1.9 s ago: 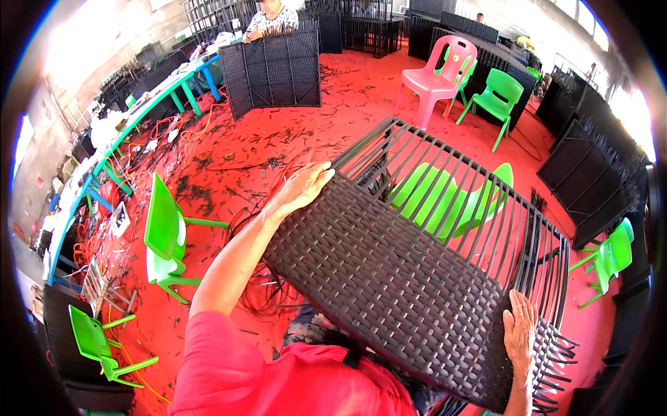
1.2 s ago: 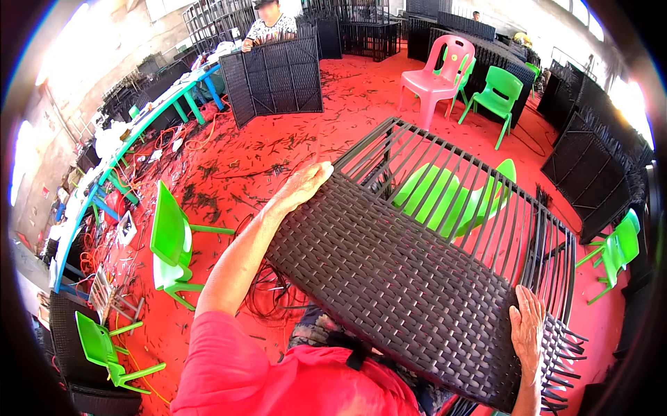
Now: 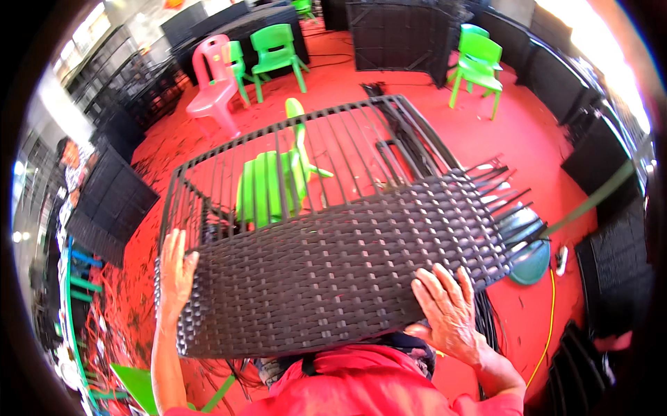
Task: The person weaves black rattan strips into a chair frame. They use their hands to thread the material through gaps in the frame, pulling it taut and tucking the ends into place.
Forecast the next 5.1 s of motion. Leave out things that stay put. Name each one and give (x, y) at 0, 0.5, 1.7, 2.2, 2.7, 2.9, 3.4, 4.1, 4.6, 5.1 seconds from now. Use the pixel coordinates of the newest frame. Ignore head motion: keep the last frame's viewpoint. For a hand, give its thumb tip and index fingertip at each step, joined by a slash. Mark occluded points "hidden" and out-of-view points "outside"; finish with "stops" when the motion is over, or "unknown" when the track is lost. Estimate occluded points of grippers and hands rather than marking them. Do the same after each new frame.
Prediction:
black rattan strip: hidden hidden hidden hidden hidden (381, 233) (377, 228) (458, 240) (451, 172) (434, 161)
left hand: (196, 254)/(182, 232) (260, 252)/(254, 225) unknown
right hand: (406, 328)/(418, 281) (433, 312)/(435, 308) (440, 349)/(442, 352) (457, 340)/(461, 341) (467, 304)/(475, 284) (447, 314)/(441, 291) (489, 295)/(493, 271) (490, 282)/(488, 273) (529, 169)/(527, 167) (451, 149)/(453, 150)

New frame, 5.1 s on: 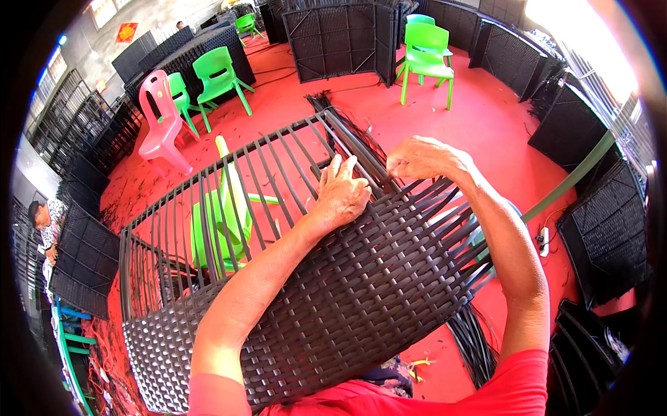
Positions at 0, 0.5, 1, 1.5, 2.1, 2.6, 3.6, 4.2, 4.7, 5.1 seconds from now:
black rattan strip: (377, 183) (365, 192) (350, 195) (347, 204) (332, 213) (331, 216) (316, 205) (318, 210) (325, 218) (288, 223)
left hand: (368, 190)/(365, 186) (357, 192)/(348, 190) (341, 192)/(331, 194) (343, 204)/(334, 201) (321, 214)/(317, 216) (322, 218)/(315, 220) (311, 214)/(308, 218) (311, 215)/(311, 214) (314, 218)/(312, 216) (274, 229)/(273, 223)
right hand: (395, 167)/(398, 166) (385, 163)/(383, 164) (363, 187)/(371, 192) (358, 179)/(359, 176) (403, 171)/(396, 165) (399, 131)/(393, 124) (321, 197)/(335, 204) (326, 204)/(338, 210) (329, 202)/(333, 197) (297, 216)/(311, 220)

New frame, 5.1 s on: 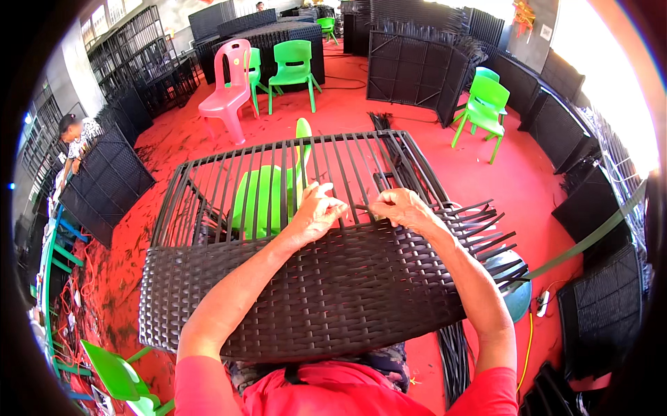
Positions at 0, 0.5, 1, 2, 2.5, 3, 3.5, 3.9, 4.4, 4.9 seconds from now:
black rattan strip: (359, 208) (349, 211) (330, 222) (293, 216) (282, 230) (258, 220) (258, 230) (221, 225) (232, 230) (211, 230)
left hand: (345, 209)/(342, 205) (342, 209)/(336, 209) (322, 219)/(322, 216) (286, 213)/(280, 212) (270, 226)/(271, 219) (249, 219)/(247, 221) (248, 228)/(254, 224) (212, 220)/(212, 224) (223, 231)/(224, 228) (197, 224)/(200, 224)
right hand: (371, 204)/(379, 211) (356, 202)/(358, 201) (337, 215)/(349, 217) (307, 212)/(305, 210) (286, 218)/(296, 225) (262, 218)/(268, 212) (258, 223)/(270, 222) (229, 223)/(235, 224) (232, 226)/(241, 224) (213, 227)/(220, 230)

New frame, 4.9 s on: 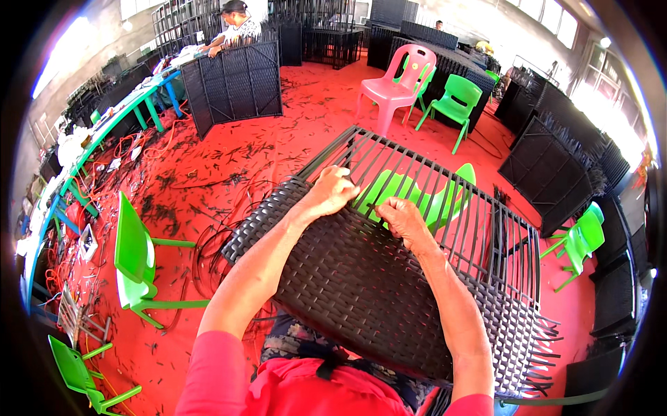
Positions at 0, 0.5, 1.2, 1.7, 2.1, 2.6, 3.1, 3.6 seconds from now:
black rattan strip: (368, 206) (356, 199) (342, 192) (330, 188) (322, 187) (313, 178) (305, 182) (287, 171)
left hand: (358, 191)/(356, 192) (346, 184)/(338, 188) (332, 186)/(330, 183) (318, 180)/(318, 179) (316, 176)/(314, 179) (304, 163)/(305, 167) (302, 173)/(301, 177) (259, 143)/(266, 154)
right hand: (377, 206)/(377, 212) (368, 195)/(366, 189) (352, 193)/(352, 197) (336, 185)/(338, 193) (329, 186)/(332, 190) (320, 174)/(324, 183) (312, 177)/(317, 187) (349, 203)/(350, 191)

